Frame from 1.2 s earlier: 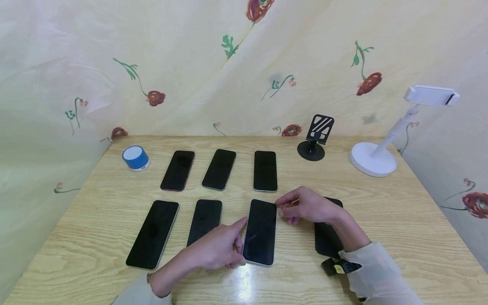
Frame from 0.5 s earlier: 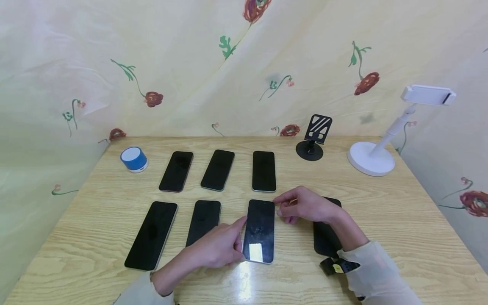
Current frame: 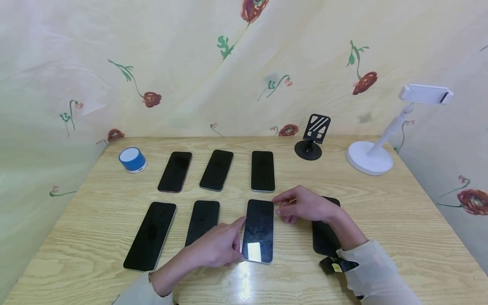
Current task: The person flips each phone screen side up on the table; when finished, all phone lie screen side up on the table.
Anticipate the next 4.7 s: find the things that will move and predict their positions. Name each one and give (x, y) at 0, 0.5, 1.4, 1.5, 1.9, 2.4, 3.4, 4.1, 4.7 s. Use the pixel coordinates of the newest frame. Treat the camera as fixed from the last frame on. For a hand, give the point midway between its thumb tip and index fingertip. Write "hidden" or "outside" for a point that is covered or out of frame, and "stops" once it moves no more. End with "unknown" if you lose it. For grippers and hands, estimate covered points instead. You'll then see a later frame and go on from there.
left hand: (253, 236) (267, 223) (329, 237) (329, 237) (324, 237) (322, 236) (323, 238) (324, 237) (325, 246)
right hand: (282, 207) (301, 192) (348, 198) (347, 199) (343, 203) (346, 208) (349, 201) (349, 198) (350, 204)

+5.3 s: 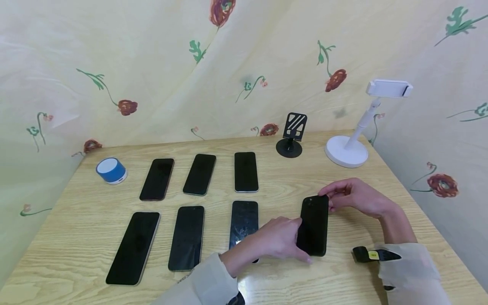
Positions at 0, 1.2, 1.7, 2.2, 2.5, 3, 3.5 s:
black smartphone with dark back: (313, 225) (311, 217) (307, 219) (304, 219) (308, 227) stops
left hand: (316, 244) (318, 237) (312, 229) (303, 223) (303, 226) (301, 240) (301, 234)
right hand: (332, 198) (327, 196) (326, 201) (325, 201) (325, 203) (324, 204) (320, 203)

